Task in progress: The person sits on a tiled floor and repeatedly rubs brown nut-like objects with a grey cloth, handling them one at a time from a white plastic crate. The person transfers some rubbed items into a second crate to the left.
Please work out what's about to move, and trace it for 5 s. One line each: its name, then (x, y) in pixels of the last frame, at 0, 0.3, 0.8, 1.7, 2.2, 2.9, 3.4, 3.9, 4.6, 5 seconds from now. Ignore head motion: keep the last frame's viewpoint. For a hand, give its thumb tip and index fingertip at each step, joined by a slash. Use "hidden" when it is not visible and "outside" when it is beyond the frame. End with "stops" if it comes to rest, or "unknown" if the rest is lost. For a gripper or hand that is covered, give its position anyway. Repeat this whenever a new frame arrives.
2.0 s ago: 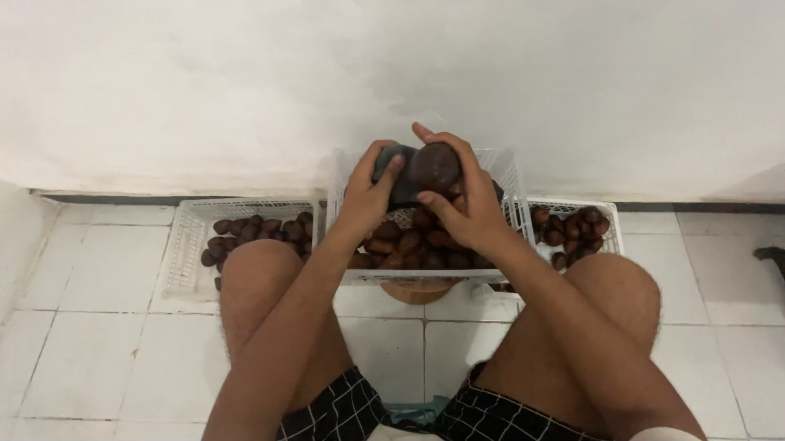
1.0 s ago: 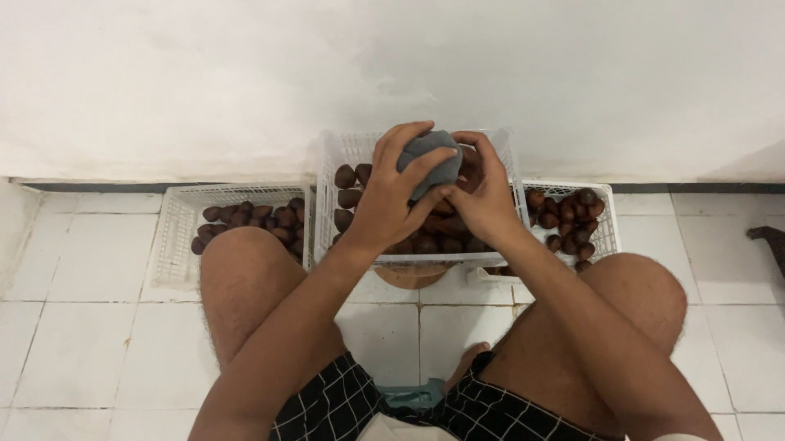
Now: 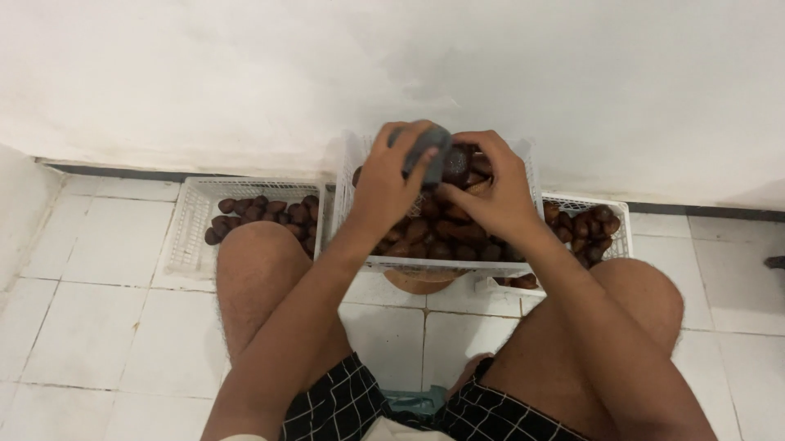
grey cloth: (426, 151) (415, 152) (424, 151) (425, 157) (411, 149) (406, 150) (408, 151) (416, 157) (443, 181) (436, 159)
round brown salak fruit: (456, 163) (452, 159) (454, 160) (466, 154) (452, 168) (445, 153) (447, 171) (450, 175) (451, 148) (471, 166)
left hand: (434, 149)/(433, 125) (425, 138)/(435, 121) (423, 166)/(442, 139) (442, 167)/(451, 138) (423, 148)/(430, 122) (422, 142)/(425, 120) (424, 152)/(430, 126) (431, 154)/(435, 125) (451, 177)/(468, 179) (446, 167)/(452, 138)
right hand: (441, 184)/(449, 140) (432, 187)/(474, 141) (434, 183)/(448, 140) (465, 163)/(451, 136) (443, 180)/(438, 144) (437, 169)/(468, 126) (424, 186)/(437, 139) (431, 199)/(443, 153) (477, 143)/(440, 153) (448, 175)/(454, 130)

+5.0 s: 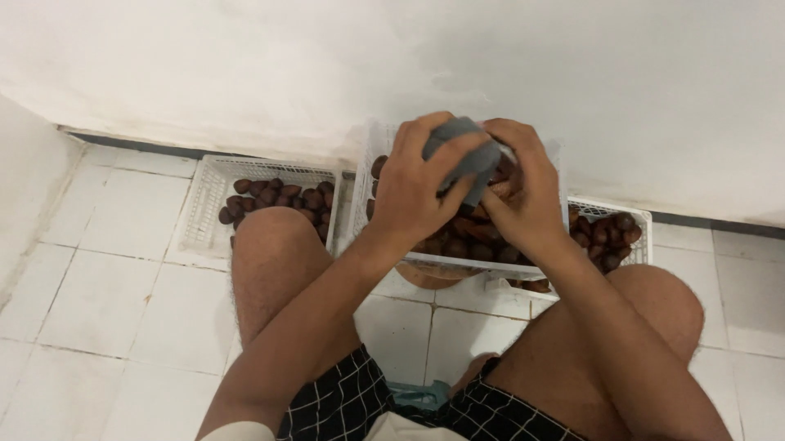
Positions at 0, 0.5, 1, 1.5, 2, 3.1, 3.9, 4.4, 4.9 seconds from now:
grey cloth: (464, 156) (438, 150) (443, 162) (463, 164) (436, 153) (403, 146) (263, 188) (312, 176) (386, 152)
round brown salak fruit: (499, 165) (472, 166) (483, 151) (493, 166) (462, 174) (449, 145) (263, 148) (342, 152) (419, 182)
left hand: (472, 165)/(483, 135) (459, 128)/(473, 115) (464, 180)/(471, 145) (476, 177)/(483, 157) (444, 126)/(463, 108) (410, 147)/(399, 110) (237, 178)/(252, 164) (299, 162)/(305, 145) (396, 143)/(388, 117)
right hand: (473, 173)/(485, 127) (458, 187)/(489, 142) (457, 176)/(500, 142) (459, 189)/(471, 136) (438, 201)/(459, 147) (446, 163)/(462, 137) (261, 166)/(270, 114) (338, 158)/(335, 122) (397, 192)/(412, 150)

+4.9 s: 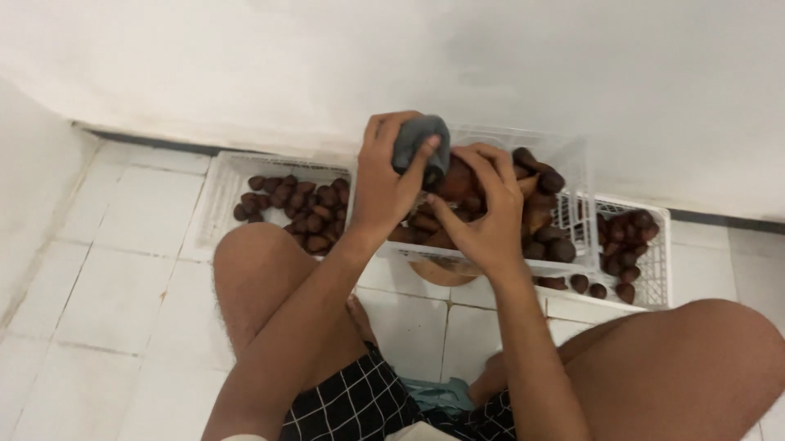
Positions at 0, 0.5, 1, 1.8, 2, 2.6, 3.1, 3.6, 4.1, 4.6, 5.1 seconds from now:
grey cloth: (422, 147) (500, 197) (477, 180) (448, 211) (452, 199) (421, 176) (443, 197) (446, 199) (392, 161) (398, 146) (432, 201)
round brown salak fruit: (456, 178) (522, 202) (510, 196) (502, 171) (476, 169) (448, 191) (461, 173) (461, 171) (452, 174) (425, 200) (466, 170)
left hand: (434, 138)/(424, 112) (499, 207)/(518, 191) (493, 186)/(491, 161) (465, 203)/(465, 183) (467, 210)/(470, 177) (436, 178)/(434, 155) (454, 204)/(457, 175) (458, 217)/(463, 184) (399, 147)/(392, 129) (404, 160)/(403, 127) (446, 205)/(449, 182)
right hand: (433, 187)/(451, 145) (475, 211)/(505, 167) (483, 217)/(515, 158) (500, 173)/(521, 151) (482, 182)/(473, 157) (453, 181)/(450, 161) (465, 177)/(450, 153) (477, 176)/(466, 155) (463, 178)/(467, 149) (446, 183)/(419, 169) (474, 175)/(486, 160)

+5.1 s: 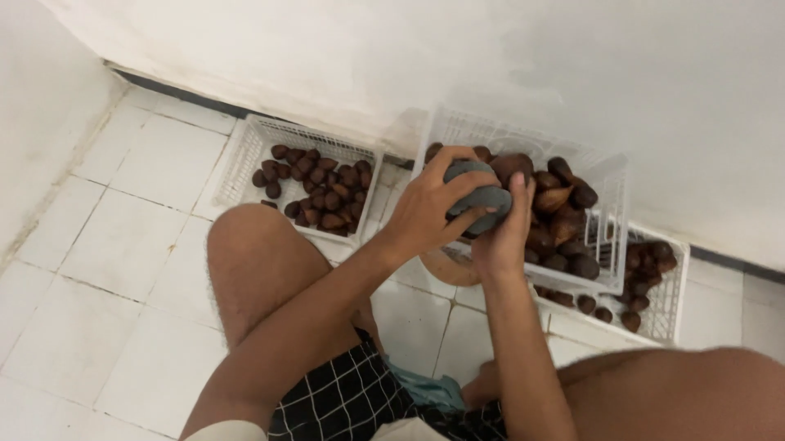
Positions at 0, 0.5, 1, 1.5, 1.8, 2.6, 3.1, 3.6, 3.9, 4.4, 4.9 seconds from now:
grey cloth: (476, 196) (342, 126) (253, 203) (241, 181) (241, 160) (262, 101) (410, 95) (480, 138) (491, 144) (538, 151) (528, 127)
round brown salak fruit: (512, 172) (398, 223) (375, 284) (341, 217) (341, 214) hidden hidden hidden hidden hidden hidden
pointed brown salak fruit: hidden hidden hidden hidden hidden hidden hidden hidden (518, 175) (568, 150) (582, 163)
left hand: (489, 203)/(498, 179) (354, 127)/(343, 105) (263, 194)/(257, 192) (247, 172)/(242, 155) (246, 149)/(235, 135) (262, 87)/(239, 65) (426, 97)/(407, 67) (488, 148)/(486, 117) (500, 153)/(498, 124) (551, 154)/(553, 122) (542, 115)/(528, 98)
right hand: (522, 177)/(531, 165) (410, 212)/(388, 215) (373, 276)/(370, 274) (330, 214)/(343, 209) (335, 215)/(350, 206) (363, 114)/(366, 106) (579, 129)/(575, 127) (561, 198)/(552, 173) (529, 206)/(509, 182) (554, 158)/(566, 136) (601, 159)/(565, 140)

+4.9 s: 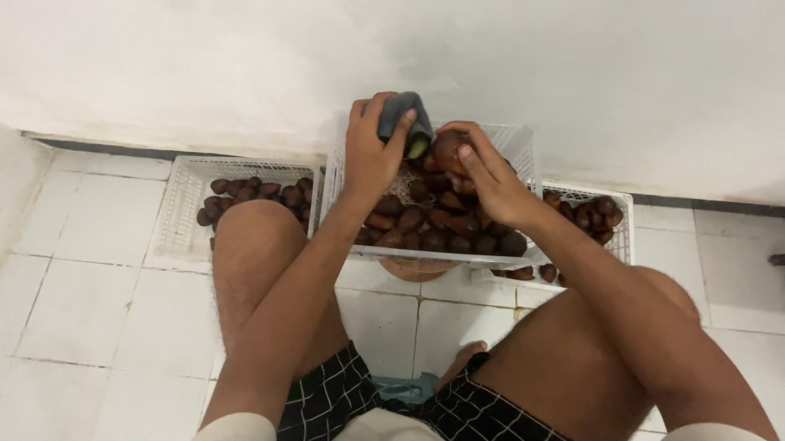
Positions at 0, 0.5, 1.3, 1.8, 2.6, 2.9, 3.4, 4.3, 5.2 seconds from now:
grey cloth: (405, 123) (438, 139) (430, 169) (449, 165) (463, 147) (493, 114) (487, 130) (484, 132) (491, 128)
pointed brown salak fruit: (450, 151) (466, 152) (447, 141) (443, 125) (425, 115) (432, 119) (447, 139) (430, 128) (438, 147)
left hand: (411, 109)/(399, 93) (451, 128)/(443, 105) (423, 113)/(451, 111) (452, 135)/(440, 105) (436, 120)/(430, 95) (447, 133)/(438, 99) (453, 156)/(453, 115) (446, 149)/(433, 102) (451, 165)/(437, 129)
right hand: (461, 145)/(433, 130) (455, 163)/(461, 129) (441, 156)/(450, 117) (443, 138)/(441, 98) (460, 141)/(464, 113) (493, 106)/(497, 68) (489, 133)/(479, 89) (485, 132)/(475, 93) (466, 150)/(463, 124)

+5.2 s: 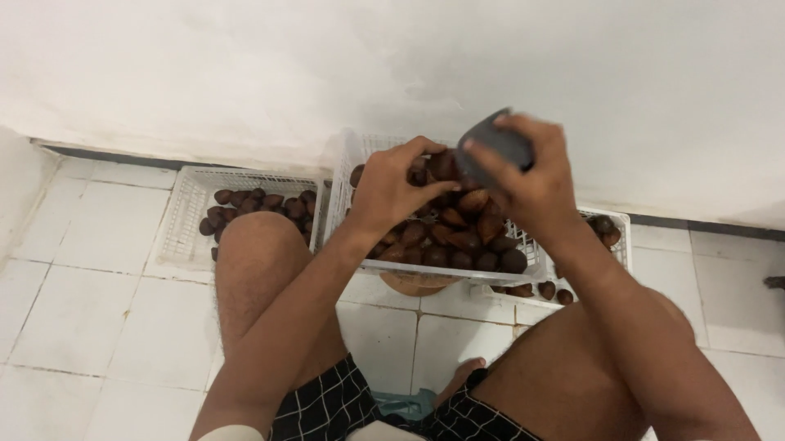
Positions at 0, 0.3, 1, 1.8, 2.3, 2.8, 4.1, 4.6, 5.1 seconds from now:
grey cloth: (495, 149) (506, 141) (513, 132) (529, 158) (484, 163) (478, 159) (468, 154) (491, 148) (512, 136)
pointed brown salak fruit: (444, 165) (443, 154) (444, 154) (441, 155) (438, 158) (423, 142) (421, 146) (419, 142) (439, 151)
left hand: (456, 183)/(444, 148) (453, 175)/(434, 148) (434, 141)/(434, 168) (444, 172)/(441, 134) (447, 174)/(450, 136) (433, 156)/(419, 108) (436, 165)/(416, 130) (428, 159)/(417, 121) (434, 158)/(438, 143)
right hand: (471, 169)/(469, 145) (498, 146)/(485, 122) (498, 132)/(489, 116) (528, 149)/(517, 117) (475, 175)/(462, 150) (470, 174)/(456, 139) (459, 167)/(443, 148) (490, 158)/(476, 117) (500, 146)/(487, 116)

